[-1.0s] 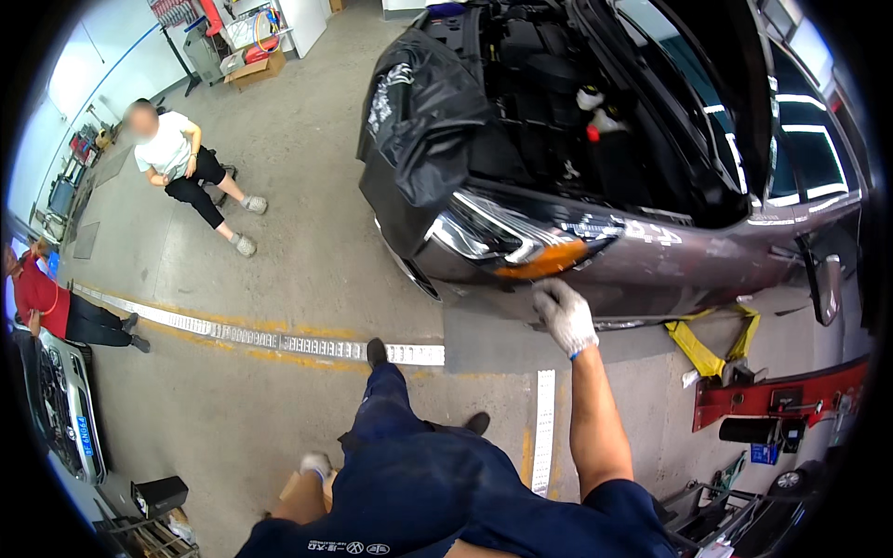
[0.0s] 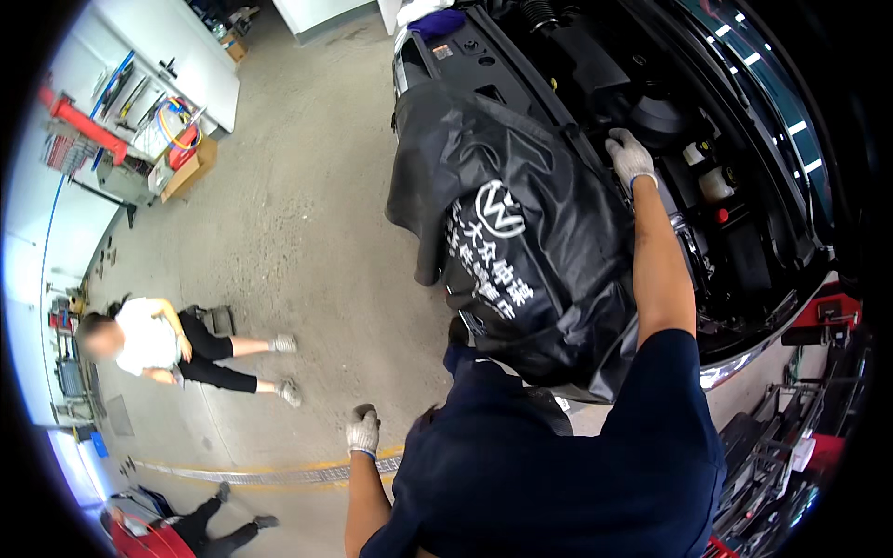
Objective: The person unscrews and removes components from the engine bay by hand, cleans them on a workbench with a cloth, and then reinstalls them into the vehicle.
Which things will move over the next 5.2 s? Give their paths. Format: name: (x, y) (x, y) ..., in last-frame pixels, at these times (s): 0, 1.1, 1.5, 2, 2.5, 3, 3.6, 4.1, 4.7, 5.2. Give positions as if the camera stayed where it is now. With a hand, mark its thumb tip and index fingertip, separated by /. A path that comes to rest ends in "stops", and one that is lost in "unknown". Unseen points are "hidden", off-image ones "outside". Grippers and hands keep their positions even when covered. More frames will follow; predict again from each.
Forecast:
black fender cover with VW logo: (509, 234) (398, 85) (403, 90) (459, 119) (449, 154) (440, 212) (415, 180) (425, 231) (535, 184) (526, 187)
left hand: (369, 411)/(370, 407) (335, 58)/(341, 47) outside outside outside outside outside outside (489, 7)/(496, 5) (461, 57)/(470, 51)
right hand: (608, 140)/(614, 133) (470, 204)/(477, 172) (584, 337)/(604, 305) (601, 355)/(612, 351) (577, 382)/(571, 383) (562, 420)/(565, 420) (570, 427)/(577, 427) (597, 433)/(607, 436) (679, 359)/(686, 365) (619, 252)/(625, 263)

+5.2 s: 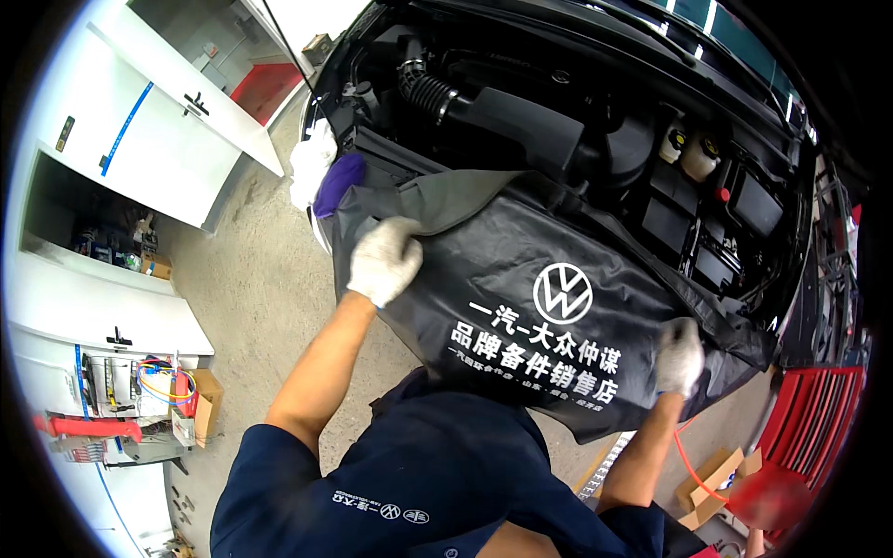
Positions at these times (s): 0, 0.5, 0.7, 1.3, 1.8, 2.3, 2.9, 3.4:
purple and white cloths: (326, 174) (332, 171) (303, 164) (318, 196) (477, 277) stops
left hand: (413, 245)/(414, 228) (341, 178)/(318, 164) (295, 159)/(283, 159) (312, 196)/(313, 167) (457, 280)/(450, 258) (407, 241)/(407, 232) (490, 467)/(505, 443) (525, 493)/(532, 472)
right hand: (669, 326)/(675, 328) (562, 360)/(564, 362) (545, 359)/(547, 361) (521, 340)/(522, 338) (544, 392)/(544, 393) (418, 492)/(410, 493) (482, 505)/(477, 502) (454, 512)/(451, 506)

